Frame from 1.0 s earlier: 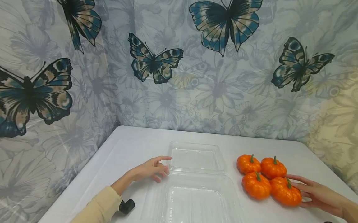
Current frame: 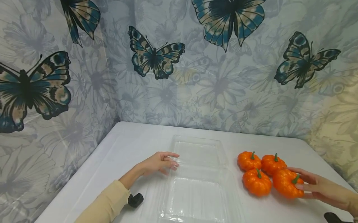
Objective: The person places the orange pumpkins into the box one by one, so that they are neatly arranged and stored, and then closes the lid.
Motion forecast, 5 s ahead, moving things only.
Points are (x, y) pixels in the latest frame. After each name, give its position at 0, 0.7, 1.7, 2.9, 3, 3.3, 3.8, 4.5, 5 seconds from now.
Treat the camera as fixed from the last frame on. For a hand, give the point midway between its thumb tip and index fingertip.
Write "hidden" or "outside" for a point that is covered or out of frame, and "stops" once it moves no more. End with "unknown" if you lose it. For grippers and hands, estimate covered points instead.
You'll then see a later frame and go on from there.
orange pumpkin: (288, 184) (271, 162) (231, 146) (195, 153) (194, 154) (188, 159) (185, 166) stops
clear plastic box with hinged lid: (199, 178) (199, 171) (200, 168) stops
left hand: (181, 161) (182, 151) stops
right hand: (298, 176) (281, 157) (237, 142) (200, 151) (198, 152) (193, 157) (191, 163) (193, 162) (200, 148)

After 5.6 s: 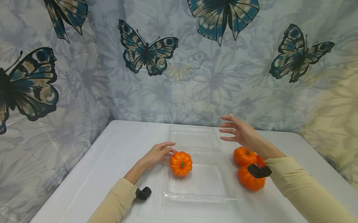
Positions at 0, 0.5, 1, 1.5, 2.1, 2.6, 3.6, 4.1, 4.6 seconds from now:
orange pumpkin: (251, 178) (251, 178) (251, 178) (251, 178) (251, 178) (251, 178) (254, 173) (248, 158) (238, 153)
right hand: (231, 117) (262, 122) (272, 140) (268, 158) (262, 168) (263, 175) (265, 169) (260, 157) (251, 152)

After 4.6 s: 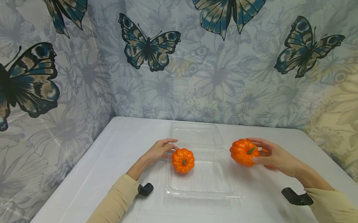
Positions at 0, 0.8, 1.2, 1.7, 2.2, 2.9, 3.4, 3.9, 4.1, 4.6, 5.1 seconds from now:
orange pumpkin: (244, 153) (225, 154) (216, 159) (206, 165) (199, 172) (192, 176) (189, 178) (186, 179) stops
right hand: (254, 150) (235, 152) (224, 156) (215, 163) (206, 169) (200, 173) (196, 175) (195, 176) (193, 177) (194, 174) (213, 148)

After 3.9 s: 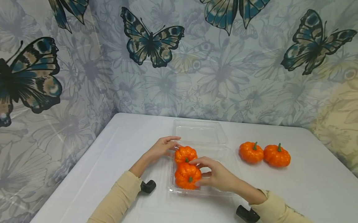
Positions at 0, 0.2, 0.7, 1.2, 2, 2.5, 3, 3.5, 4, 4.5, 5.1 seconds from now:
right hand: (197, 175) (196, 175) (196, 172) (216, 146) (253, 135) (271, 140) (270, 146) (267, 144) (259, 146) (257, 150) (260, 150)

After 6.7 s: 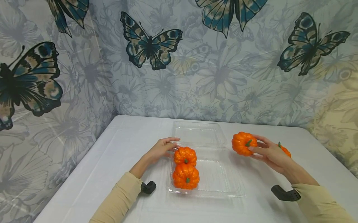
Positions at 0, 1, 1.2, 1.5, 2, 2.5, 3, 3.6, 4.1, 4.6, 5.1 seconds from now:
orange pumpkin: (244, 144) (223, 146) (220, 146) (216, 149) (212, 152) (210, 157) (209, 159) stops
right hand: (256, 141) (233, 143) (229, 143) (225, 146) (221, 150) (218, 155) (217, 156) (218, 157) (219, 156) (223, 151) (243, 140)

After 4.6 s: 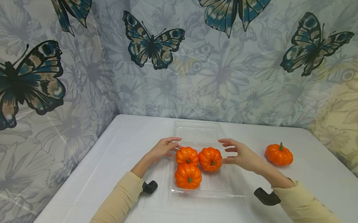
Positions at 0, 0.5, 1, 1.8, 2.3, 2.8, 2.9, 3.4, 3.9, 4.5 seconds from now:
right hand: (225, 151) (245, 140) (273, 137) (295, 142) unknown

